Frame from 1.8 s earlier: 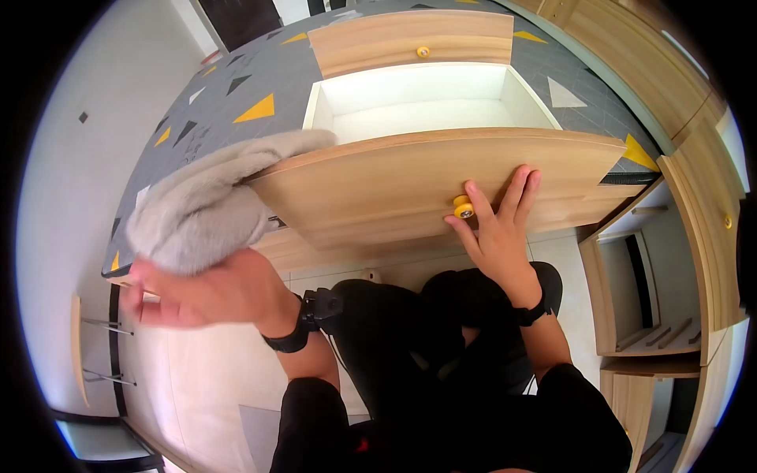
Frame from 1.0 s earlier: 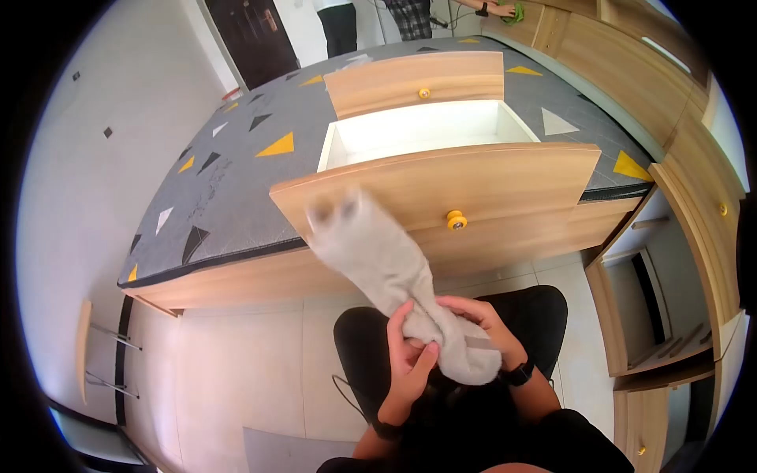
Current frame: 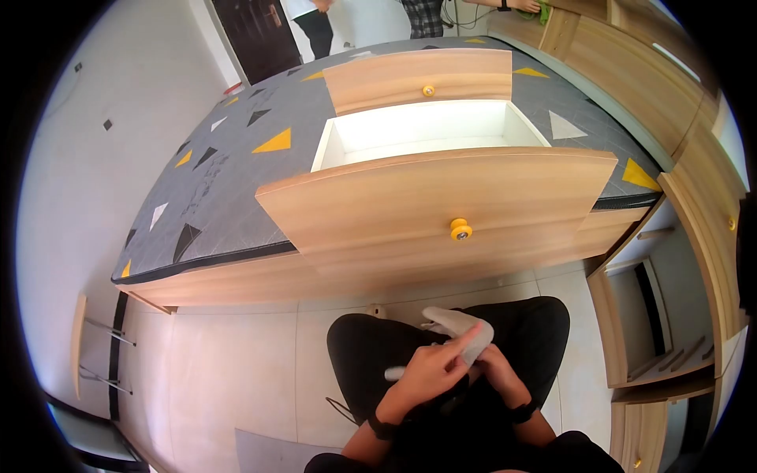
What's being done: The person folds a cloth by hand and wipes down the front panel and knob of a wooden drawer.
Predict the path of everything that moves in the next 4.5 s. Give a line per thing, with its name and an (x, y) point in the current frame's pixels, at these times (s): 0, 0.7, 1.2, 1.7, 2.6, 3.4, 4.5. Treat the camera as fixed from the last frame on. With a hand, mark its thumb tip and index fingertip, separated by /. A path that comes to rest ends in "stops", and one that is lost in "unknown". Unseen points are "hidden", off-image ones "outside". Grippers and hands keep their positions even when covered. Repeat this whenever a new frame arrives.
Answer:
light grey cloth: (461, 331) (453, 348) (498, 345) (461, 340) (473, 321) (513, 325) (443, 242)
left hand: (458, 357)/(471, 323) (426, 335)/(433, 302) (473, 347)/(494, 305) (425, 337)/(446, 320) (499, 357)/(517, 323) (472, 359)/(473, 327) (417, 256)/(413, 233)
right hand: (469, 350)/(457, 345) (474, 342)/(471, 333) (490, 356)/(488, 328) (477, 347)/(482, 318) (478, 351)/(484, 324) (495, 353)/(507, 325) (429, 249)/(439, 220)

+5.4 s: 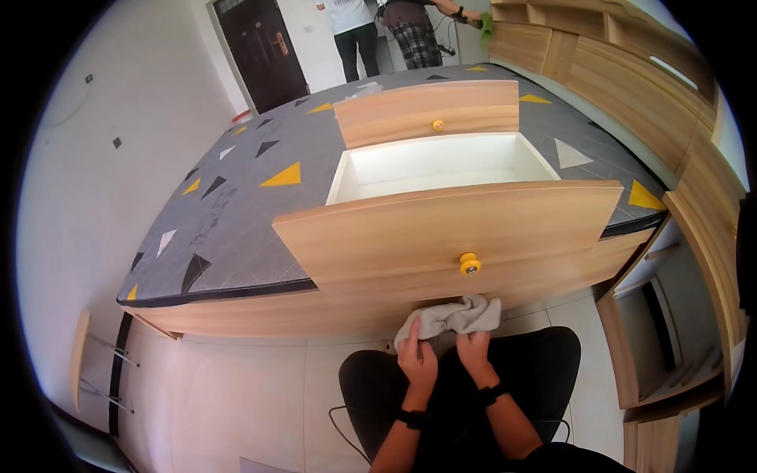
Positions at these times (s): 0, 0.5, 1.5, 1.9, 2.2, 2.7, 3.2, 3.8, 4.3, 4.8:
light grey cloth: (451, 317) (457, 297) (491, 336) (473, 223) (476, 247) (473, 264) (490, 306) (488, 239) (476, 277) (479, 282)
wooden drawer with yellow knob: (450, 221) (449, 206) (454, 196) stops
left hand: (422, 336)/(417, 315) (420, 294)/(409, 280) (446, 360)/(446, 347) (464, 255)/(460, 224) (458, 267)/(456, 242) (451, 282)/(446, 259) (477, 321)/(474, 301) (466, 260)/(454, 227) (461, 292)/(452, 267) (463, 298)/(449, 269)
right hand: (458, 315)/(465, 301) (479, 279)/(485, 265) (530, 362)/(527, 326) (479, 252)/(483, 233) (482, 252)/(487, 241) (485, 274)/(484, 268) (493, 311)/(494, 312) (490, 267)/(485, 255) (477, 292)/(477, 279) (482, 298)/(480, 290)

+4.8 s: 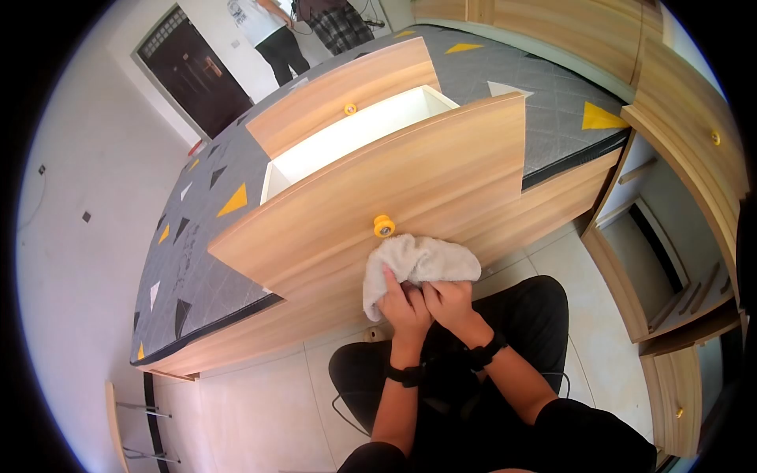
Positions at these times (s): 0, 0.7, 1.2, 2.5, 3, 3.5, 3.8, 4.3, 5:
light grey cloth: (418, 261) (414, 258) (397, 251) (408, 277) (403, 271) (413, 308) (386, 214) (397, 234) (411, 276)
wooden drawer with yellow knob: (376, 183) (376, 183) (376, 183) (376, 183) (360, 178) (350, 178) stops
left hand: (407, 281)/(380, 257) (408, 280)/(388, 257) (399, 267)/(370, 244) (406, 296)/(381, 270) (392, 286)/(370, 257) (406, 323)/(383, 307) (379, 236)/(351, 211) (393, 249)/(372, 230) (393, 290)/(386, 282)
right hand: (426, 276)/(421, 269) (422, 274)/(420, 271) (408, 263)/(401, 252) (422, 272)/(419, 265) (417, 250)/(418, 259) (441, 305)/(437, 297) (401, 231)/(402, 225) (409, 238)/(405, 229) (428, 284)/(428, 263)

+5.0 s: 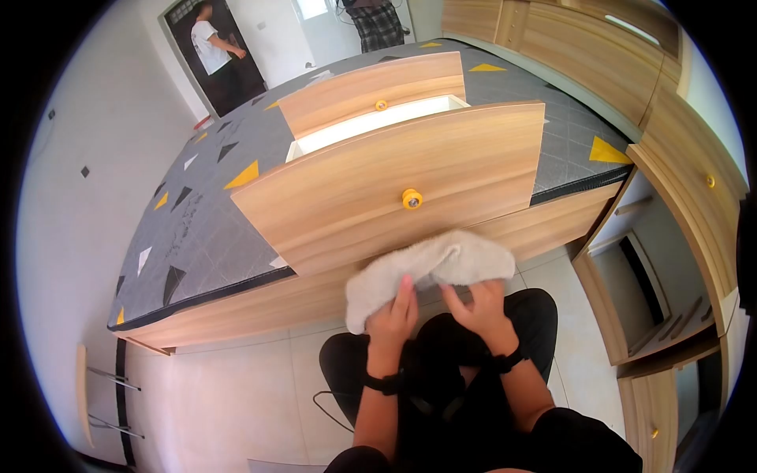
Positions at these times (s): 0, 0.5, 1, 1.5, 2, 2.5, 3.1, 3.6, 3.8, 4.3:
light grey cloth: (429, 265) (372, 145) (286, 168) (324, 168) (414, 163) (406, 223) (413, 259) (412, 231) (420, 243) (422, 264)
wooden drawer with yellow knob: (393, 164) (389, 182) (394, 180) (436, 181) (397, 173) (397, 173) (397, 173) (389, 179) (394, 182) (396, 178)
left hand: (406, 277)/(406, 267) (350, 155)/(339, 132) (267, 199)/(249, 179) (324, 195)/(290, 169) (424, 202)/(393, 165) (418, 233)/(395, 203) (407, 276)/(403, 247) (407, 245)/(396, 219) (410, 253)/(404, 232) (416, 273)/(401, 255)
right hand: (445, 273)/(448, 253) (374, 145)/(400, 118) (280, 195)/(285, 171) (349, 186)/(330, 150) (439, 188)/(440, 168) (430, 244)/(434, 227) (432, 281)/(433, 269) (428, 231)/(424, 200) (431, 240)/(433, 215) (406, 274)/(405, 259)

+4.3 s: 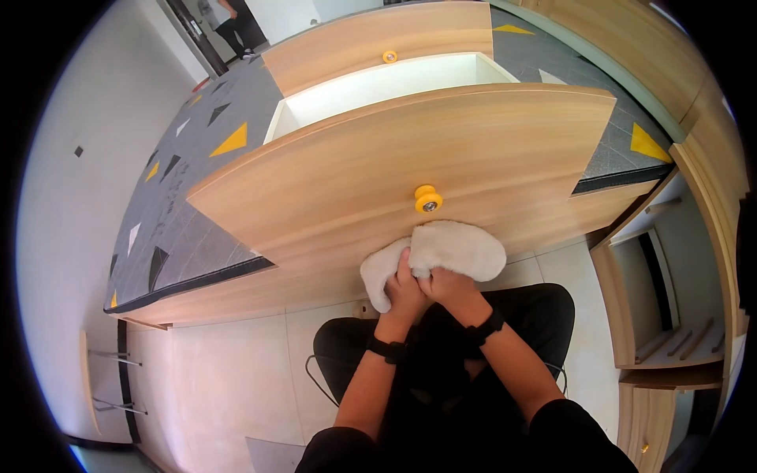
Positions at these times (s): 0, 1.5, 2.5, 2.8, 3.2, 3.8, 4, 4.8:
light grey cloth: (433, 253) (449, 266) (246, 135) (224, 149) (382, 113) (517, 97) (517, 95) (479, 235)
wooden drawer with yellow knob: (406, 147) (406, 147) (406, 186) (399, 183) (395, 159) (435, 85) (440, 75) (406, 145)
left hand: (424, 264)/(407, 242) (423, 290)/(415, 267) (271, 199)/(202, 195) (246, 208)/(182, 202) (424, 149)/(394, 78) (503, 129)/(490, 73) (512, 135)/(480, 76) (470, 270)/(447, 236)
right hand: (412, 264)/(412, 246) (453, 284)/(456, 253) (225, 214)/(197, 172) (217, 220)/(184, 186) (425, 137)/(441, 83) (534, 118)/(546, 83) (539, 131)/(543, 93) (500, 254)/(507, 222)

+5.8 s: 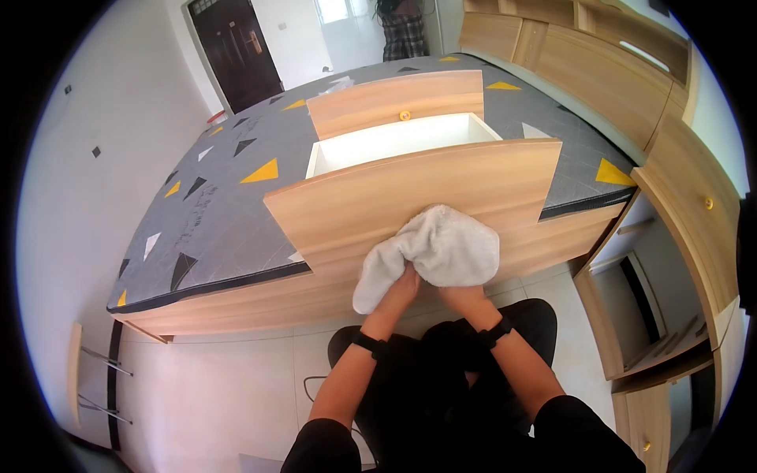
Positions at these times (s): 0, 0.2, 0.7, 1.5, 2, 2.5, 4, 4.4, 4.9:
light grey cloth: (428, 251) (437, 243) (443, 266) (443, 224) (402, 232) (365, 246) (423, 222) (427, 233) (436, 260)
wooden drawer with yellow knob: (414, 186) (414, 186) (414, 186) (423, 161) (399, 168) (412, 166) stops
left hand: (417, 269)/(412, 244) (421, 263)/(416, 238) (414, 266)/(407, 245) (403, 242)/(396, 224) (384, 246)/(374, 227) (367, 265)/(363, 245) (400, 239)/(400, 203) (412, 273)/(406, 242) (416, 280)/(404, 260)
right hand: (431, 264)/(435, 237) (435, 258)/(439, 225) (464, 282)/(466, 258) (495, 229)/(488, 200) (446, 214)/(453, 174) (427, 250)/(423, 228) (448, 219)/(454, 207) (424, 230)/(431, 224) (450, 270)/(449, 252)

